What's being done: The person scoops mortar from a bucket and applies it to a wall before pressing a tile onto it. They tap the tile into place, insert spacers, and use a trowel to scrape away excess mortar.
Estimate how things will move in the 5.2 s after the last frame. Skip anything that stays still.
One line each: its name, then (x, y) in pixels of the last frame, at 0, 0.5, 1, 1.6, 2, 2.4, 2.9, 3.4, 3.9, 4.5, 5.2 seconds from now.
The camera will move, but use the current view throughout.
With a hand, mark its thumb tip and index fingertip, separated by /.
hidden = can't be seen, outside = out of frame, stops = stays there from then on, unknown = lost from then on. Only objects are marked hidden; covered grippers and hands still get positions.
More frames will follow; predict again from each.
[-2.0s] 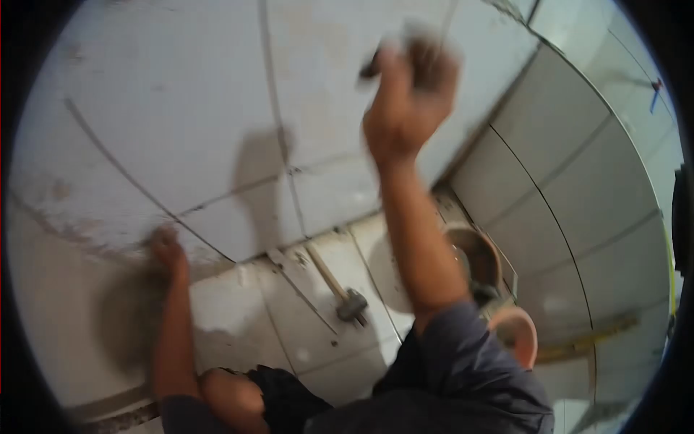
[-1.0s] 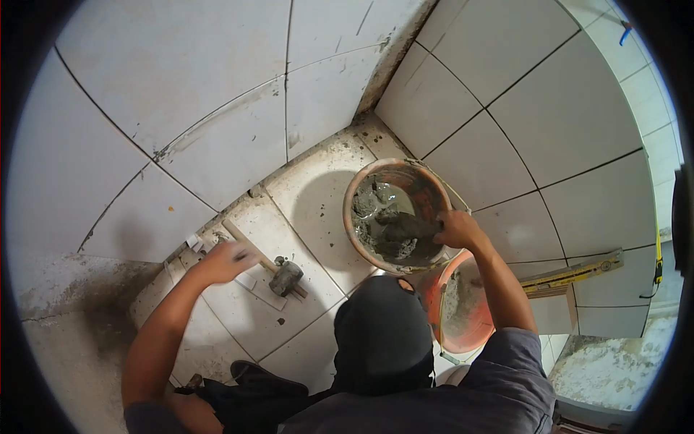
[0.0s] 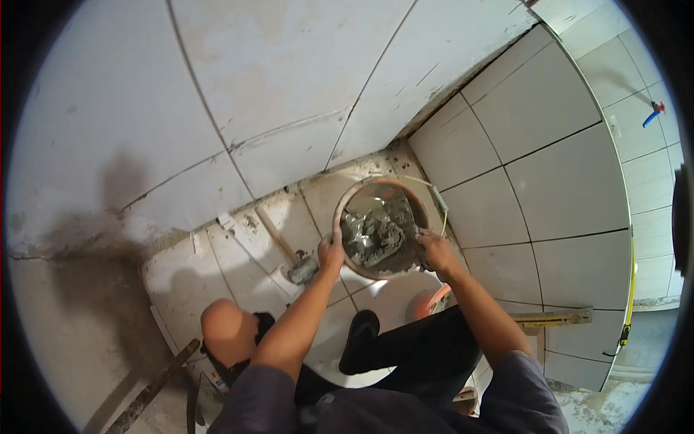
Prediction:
putty knife with dark handle: (410, 252) (376, 273) (387, 304) (404, 303) (418, 263) (371, 232) (373, 244) (381, 230) (295, 238) (148, 238) (130, 260)
left hand: (338, 226)/(340, 241) (339, 226)/(340, 236) (339, 226)/(340, 235) (341, 225)/(342, 237) (337, 225)/(333, 238) (301, 278)/(285, 269) (222, 309)/(216, 304) (250, 321)/(240, 314) unknown
right hand: (417, 239)/(409, 238) (367, 296)/(380, 281) (383, 329)/(396, 310) (410, 312)/(407, 309) (435, 266)/(445, 262) (398, 240)/(393, 230) (383, 241)/(377, 230) (394, 233)/(389, 219) (307, 255)/(300, 228) (150, 244)/(157, 246) (133, 265)/(138, 273)

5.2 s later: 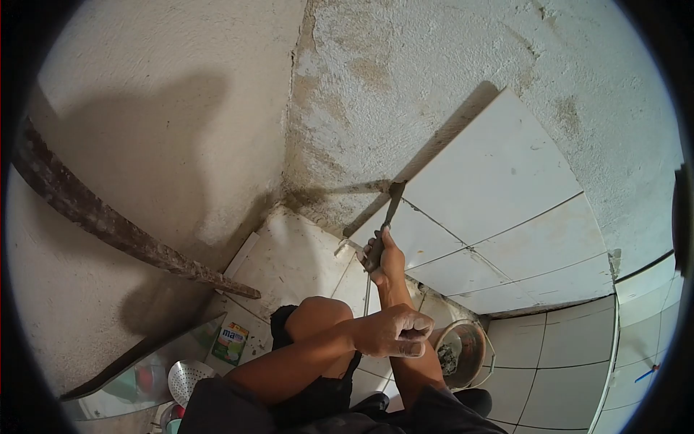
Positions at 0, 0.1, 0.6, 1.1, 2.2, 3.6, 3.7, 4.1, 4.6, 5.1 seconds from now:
putty knife with dark handle: (387, 222) (384, 230) (402, 223) (379, 220) (398, 219) (380, 219) (380, 220) (379, 237) (379, 217) (373, 220)
left hand: (426, 351)/(407, 339) (423, 350)/(403, 338) (409, 365)/(394, 348) (408, 366)/(390, 348) (405, 372)/(387, 350) (403, 375)/(390, 354) (403, 374)/(390, 355) (398, 373)/(386, 353) (406, 374)/(393, 354) (394, 373)/(384, 353)
right hand: (388, 228)/(376, 233) (385, 237)/(374, 241) (408, 233)/(395, 237) (383, 222)/(372, 226) (407, 227)/(395, 233) (382, 223)/(371, 227) (381, 224)/(370, 227) (379, 245)/(370, 249) (379, 223)/(368, 224) (371, 229)/(360, 230)

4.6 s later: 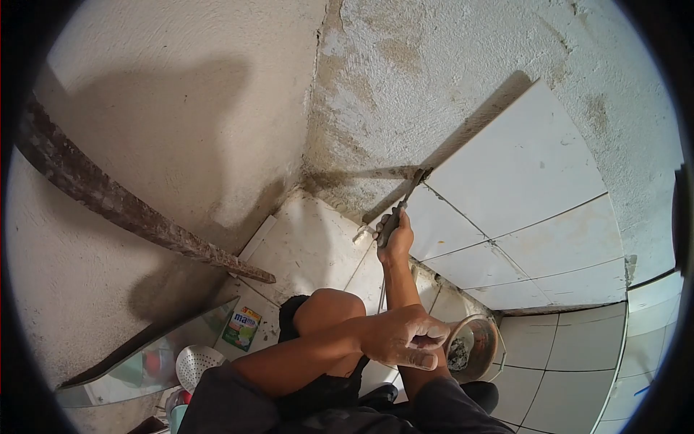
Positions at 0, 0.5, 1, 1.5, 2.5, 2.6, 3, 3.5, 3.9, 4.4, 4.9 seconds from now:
putty knife with dark handle: (403, 204) (397, 207) (403, 203) (398, 225) (413, 200) (404, 207) (426, 204) (415, 222) (425, 193) (447, 202) (405, 215)
left hand: (433, 371)/(417, 349) (422, 370)/(408, 347) (419, 363)/(399, 344) (415, 364)/(397, 345) (417, 369)/(406, 344) (416, 367)/(404, 344) (415, 371)/(398, 347) stops
right hand: (403, 210)/(391, 210) (395, 216)/(383, 217) (406, 210)/(394, 210) (397, 235)/(389, 238) (409, 213)/(404, 218) (402, 221)/(398, 223) (433, 218)/(423, 218) (416, 248)/(424, 245) (435, 208)/(435, 209) (451, 221)/(454, 223) (404, 226)/(397, 232)

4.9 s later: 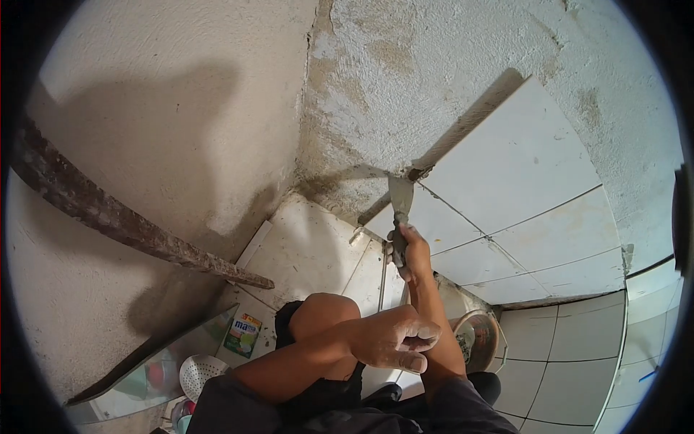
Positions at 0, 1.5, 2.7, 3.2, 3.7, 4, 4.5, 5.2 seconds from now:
putty knife with dark handle: (401, 216) (414, 209) (392, 210) (395, 238) (512, 311) (535, 335) (519, 372) (525, 390)
left hand: (423, 371)/(404, 349) (414, 365)/(397, 344) (403, 369)/(398, 348) (417, 356)/(397, 338) (442, 322)/(414, 321) (435, 305)/(410, 306) (524, 289)/(521, 281) (605, 188)/(604, 177)
right hand: (401, 226)/(394, 233) (418, 220)/(409, 217) (393, 220)/(382, 220) (397, 249)/(389, 249) (507, 328)/(504, 327) (524, 348)/(529, 345) (516, 390)/(518, 387) (520, 406)/(521, 404)

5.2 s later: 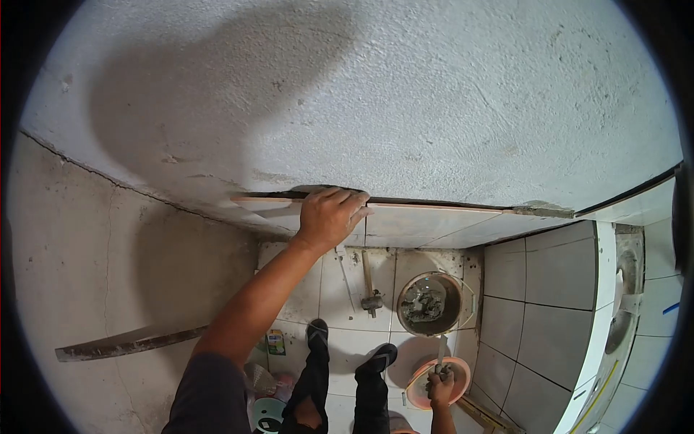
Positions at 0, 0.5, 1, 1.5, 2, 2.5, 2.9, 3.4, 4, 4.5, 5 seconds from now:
putty knife with dark handle: (440, 358) (422, 354) (430, 354) (417, 334) (435, 316) (431, 315) (427, 314) (422, 313) (423, 311) (414, 305) (370, 228)
left hand: (369, 209)/(363, 198) (368, 214)/(364, 202) (370, 211)/(365, 203) (370, 208)/(363, 198) (337, 269)/(339, 254) (316, 369)/(311, 361) (309, 373)/(304, 366) (324, 375)/(319, 370) (326, 378)/(320, 373) (325, 362)/(319, 356) (274, 225)/(268, 220)
right hand: (431, 374)/(439, 370) (413, 368)/(421, 364) (421, 367)/(430, 363) (416, 351)/(414, 352) (439, 320)/(443, 317) (420, 305)/(420, 306) (422, 305)/(423, 304) (424, 312)/(429, 304) (425, 321)/(426, 320) (414, 325)/(409, 313) (345, 254)/(368, 245)

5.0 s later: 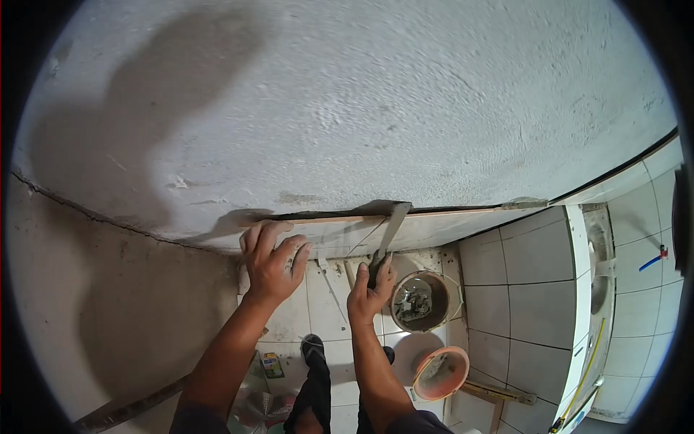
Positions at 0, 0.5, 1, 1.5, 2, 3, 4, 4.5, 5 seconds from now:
putty knife with dark handle: (387, 239) (386, 246) (413, 277) (434, 322) hidden hidden (496, 251) (486, 236) (512, 238)
left hand: (304, 248)/(299, 244) (300, 252)/(295, 218) (303, 253)/(299, 216) (310, 352)/(305, 334) (325, 391)/(319, 380) (322, 397)/(314, 388) (321, 391)/(308, 380) (304, 394)/(293, 385) (295, 388)/(284, 378)
right hand: (367, 267)/(387, 254) (369, 289)/(395, 263) (416, 318)/(431, 288) (439, 328)/(442, 327) (415, 307)/(415, 307) (410, 306)/(409, 305) (487, 274)/(490, 259) (473, 261)/(488, 246) (518, 271)/(524, 245)

